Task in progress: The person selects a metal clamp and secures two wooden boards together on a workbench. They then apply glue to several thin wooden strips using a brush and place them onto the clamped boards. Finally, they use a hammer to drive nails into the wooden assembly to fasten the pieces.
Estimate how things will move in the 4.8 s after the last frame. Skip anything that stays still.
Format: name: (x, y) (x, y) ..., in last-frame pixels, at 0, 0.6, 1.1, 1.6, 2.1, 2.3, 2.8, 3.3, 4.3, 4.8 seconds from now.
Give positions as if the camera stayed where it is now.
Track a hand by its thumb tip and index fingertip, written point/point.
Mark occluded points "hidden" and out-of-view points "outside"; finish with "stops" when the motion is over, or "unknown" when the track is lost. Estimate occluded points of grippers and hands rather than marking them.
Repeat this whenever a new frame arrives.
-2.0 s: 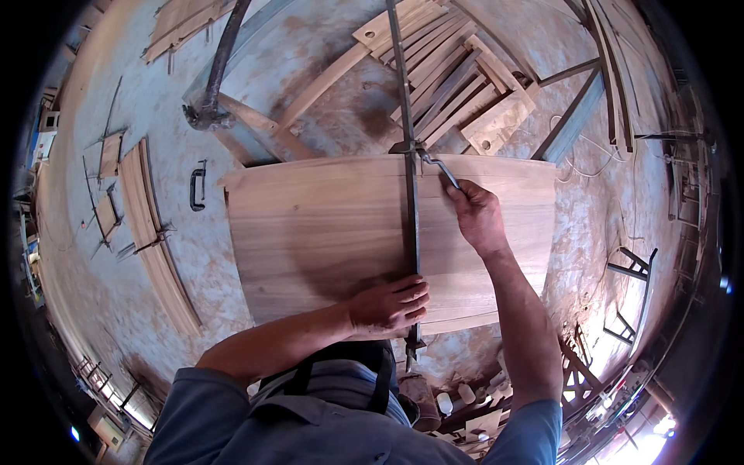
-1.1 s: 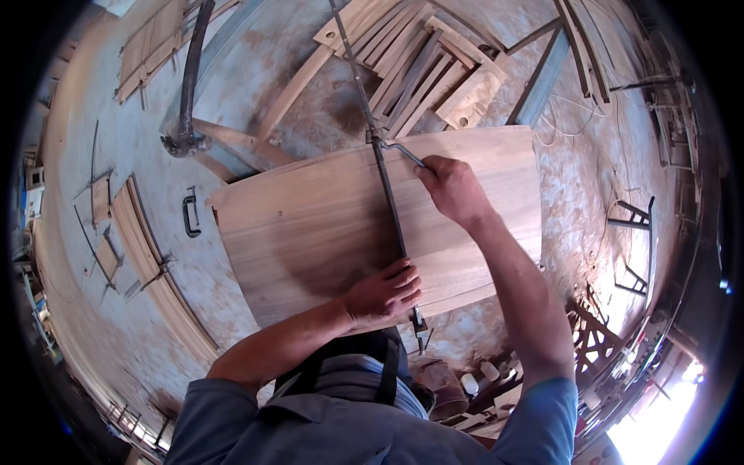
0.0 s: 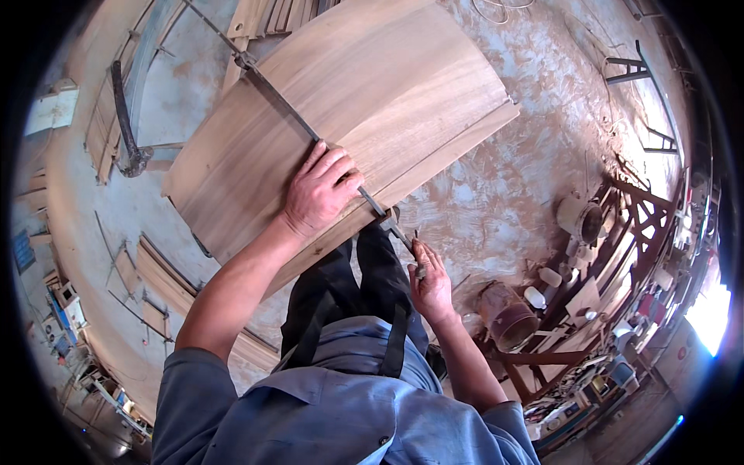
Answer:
wide wooden panel: (331, 134) (331, 134) (331, 134) (331, 134) (331, 134) (331, 134) (331, 134) (331, 134) (319, 147) (330, 133)
long metal bar clamp: (296, 120) (300, 118) (297, 112) (298, 107) (302, 114) (302, 113) (308, 111) (321, 95) (288, 105) (308, 118)
metal ring wrench: (417, 253) (433, 255) (413, 274) (443, 272) (444, 259) (443, 256) (440, 256) (459, 253) (503, 249) (438, 239)
left hand: (354, 192)/(359, 180) (355, 194)/(362, 179) (364, 190)/(362, 180) (366, 192)/(365, 181) (362, 191)/(362, 181) (363, 193)/(362, 181) (366, 193)/(365, 182) (371, 183)/(369, 175) (235, 248)/(245, 242) (206, 225)/(197, 219)
right hand: (416, 265)/(419, 242) (426, 248)/(408, 250) (417, 287)/(411, 266) (434, 257)/(430, 253) (447, 232)/(431, 248) (445, 229)/(431, 246) (439, 226)/(432, 243) (458, 227)/(444, 239) (496, 225)/(486, 233) (428, 244)/(431, 248)

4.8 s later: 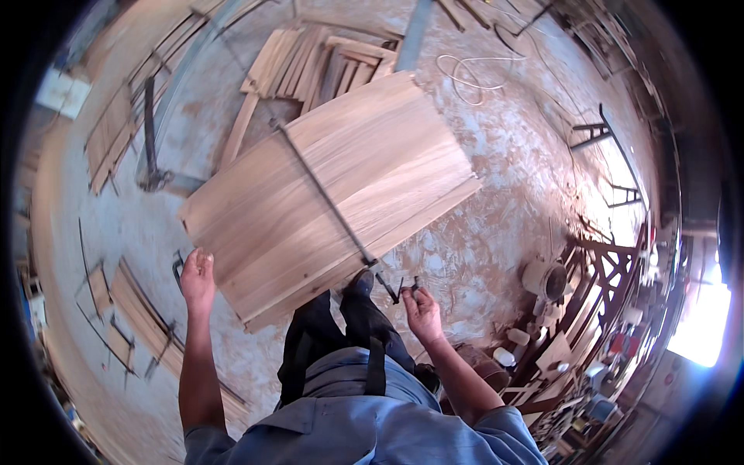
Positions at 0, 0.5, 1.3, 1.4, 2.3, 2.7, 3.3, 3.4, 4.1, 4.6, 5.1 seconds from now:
wide wooden panel: (325, 198) (337, 202) (328, 204) (328, 207) (323, 213) (294, 228) (248, 365) (243, 381) (194, 408) (169, 381) (168, 335)
long metal bar clamp: (312, 180) (298, 179) (280, 181) (288, 186) (307, 170) (253, 225) (227, 389) (227, 406) (195, 434) (166, 401) (161, 346)
metal ring wrench: (414, 291) (389, 283) (371, 272) (369, 269) hidden hidden hidden hidden (201, 405) (164, 373) (165, 321)
left hand: (211, 255)/(201, 248) (281, 133)/(262, 155) (281, 141)/(277, 141) (281, 137)/(275, 140) (286, 147)/(264, 151) (217, 236)/(199, 235) (198, 418)/(207, 418) (200, 431)/(210, 431) (179, 443)/(189, 445) (155, 407)/(163, 408) (149, 353)/(153, 354)
right hand: (406, 294)/(408, 298) (382, 285)/(387, 290) (363, 288)/(376, 275) (365, 288)/(376, 272) (374, 281)/(382, 273) (366, 276)/(367, 263) (308, 369)/(304, 357) (294, 383)/(289, 372) (207, 410)/(202, 402) (168, 377)/(164, 369) (167, 327)/(166, 321)

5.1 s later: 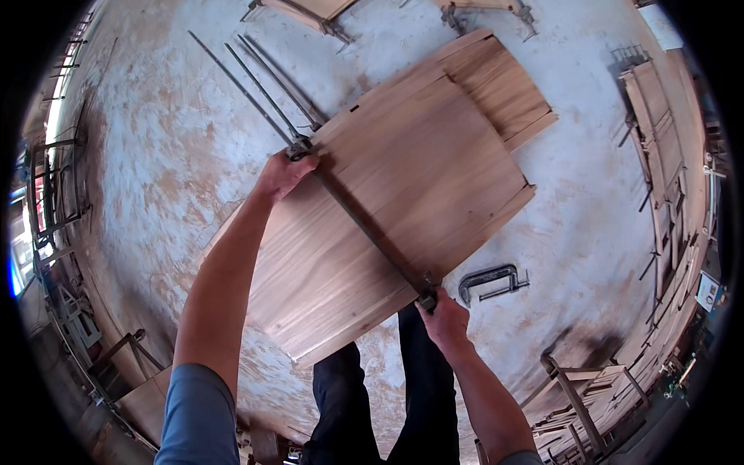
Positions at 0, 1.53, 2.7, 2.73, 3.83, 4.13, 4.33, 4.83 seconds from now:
wide wooden panel: (372, 221) (359, 180) stops
long metal bar clamp: (339, 198) (352, 170) stops
metal ring wrench: (431, 291) (448, 380) outside outside outside outside outside outside
left hand: (315, 160)/(311, 160) (243, 286)/(237, 277) outside outside outside outside outside outside
right hand: (419, 303)/(432, 295) (444, 383)/(442, 388) outside outside outside outside outside outside

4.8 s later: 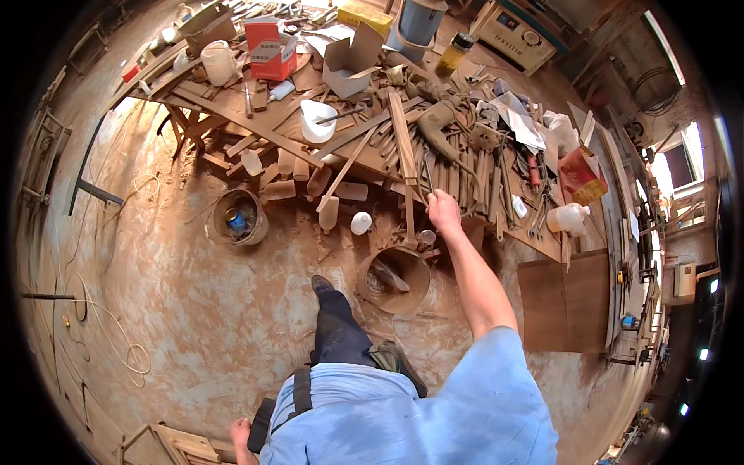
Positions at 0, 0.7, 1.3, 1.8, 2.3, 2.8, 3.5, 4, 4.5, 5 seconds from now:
long grooved wooden strip: hidden hidden (121, 457) (121, 457) (121, 457) (120, 456) hidden (105, 434) (162, 341) (216, 240)
left hand: (243, 417)/(248, 419) (248, 388)/(247, 386) (280, 417)/(280, 417) (283, 464)/(284, 462) outside outside outside (137, 449)/(128, 439) (149, 382)/(124, 363) (199, 318)/(192, 316)
right hand: (431, 195)/(432, 200) (383, 148)/(388, 150) (307, 192)/(311, 189) (216, 347)/(221, 342) (151, 453)/(147, 446) (130, 440)/(125, 432) (160, 457)/(146, 450) (172, 407)/(165, 387) (194, 324)/(187, 316) (294, 165)/(301, 162)

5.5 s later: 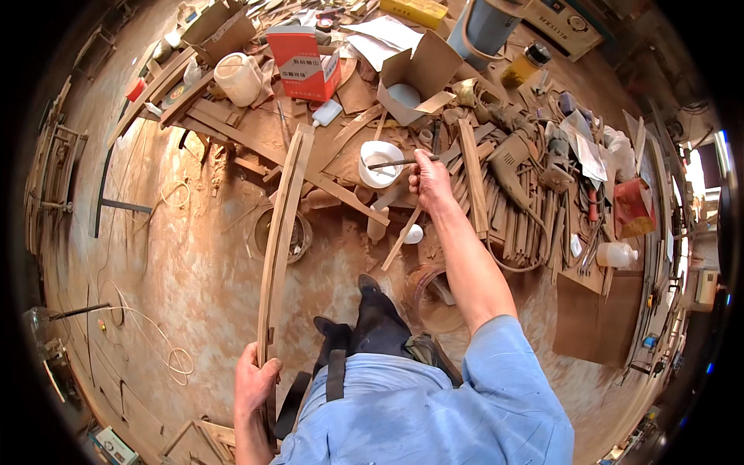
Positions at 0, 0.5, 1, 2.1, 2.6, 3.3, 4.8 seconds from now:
long grooved wooden strip: (276, 262) (299, 253) (313, 271) (278, 273) (277, 277) (276, 270) (231, 353)
thin dark glue brush: (401, 163) (404, 163) (414, 159) (316, 262) (295, 284) (305, 294) (325, 247)
left hand: (282, 359)/(272, 347) (302, 342)/(292, 330) (315, 354)/(306, 347) (299, 326)/(283, 308) (295, 326)/(273, 311) (289, 331)/(286, 312) (269, 397)/(260, 373)
right hand: (419, 149)/(416, 152) (409, 166)/(406, 165) (426, 146)/(420, 153) (342, 228)/(342, 239) (310, 286)/(317, 278) (325, 297)/(324, 293) (365, 213)/(368, 219)

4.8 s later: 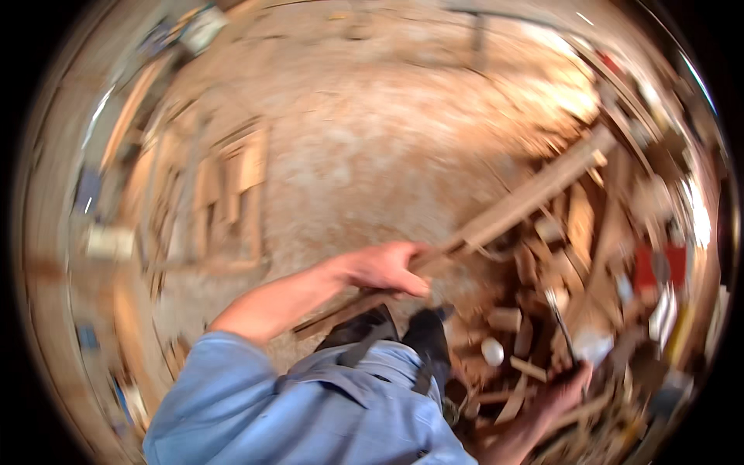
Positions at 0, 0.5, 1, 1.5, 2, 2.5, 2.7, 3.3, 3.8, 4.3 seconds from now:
long grooved wooden strip: (465, 238) (241, 226) (198, 225) (201, 225) hidden hidden hidden (159, 164) hidden hidden
long grooved wooden strip: hidden (199, 107) (199, 107) (199, 107) (199, 107) (202, 102) (194, 89) (222, 61) (377, 82) (513, 166)
thin dark glue brush: (564, 331) (349, 260) (276, 217) (326, 185) hidden hidden hidden (351, 231) (397, 322) (584, 396)
left hand: (424, 290)/(438, 269) (225, 267)/(220, 257) (189, 255)/(184, 252) (186, 241)/(177, 237) (205, 130)/(202, 134) (215, 109)/(217, 111) (215, 102)/(217, 101) (241, 84)/(243, 75) (345, 118)/(351, 114) (426, 171)/(434, 165)
right hand: (586, 360)/(580, 361) (431, 276)/(422, 285) (329, 208)/(330, 221) (391, 194)/(389, 204) (370, 135)/(366, 144) (379, 173)/(385, 185) (367, 166)/(376, 179) (402, 297)/(402, 290) (427, 373)/(429, 363) (571, 406)/(568, 400)

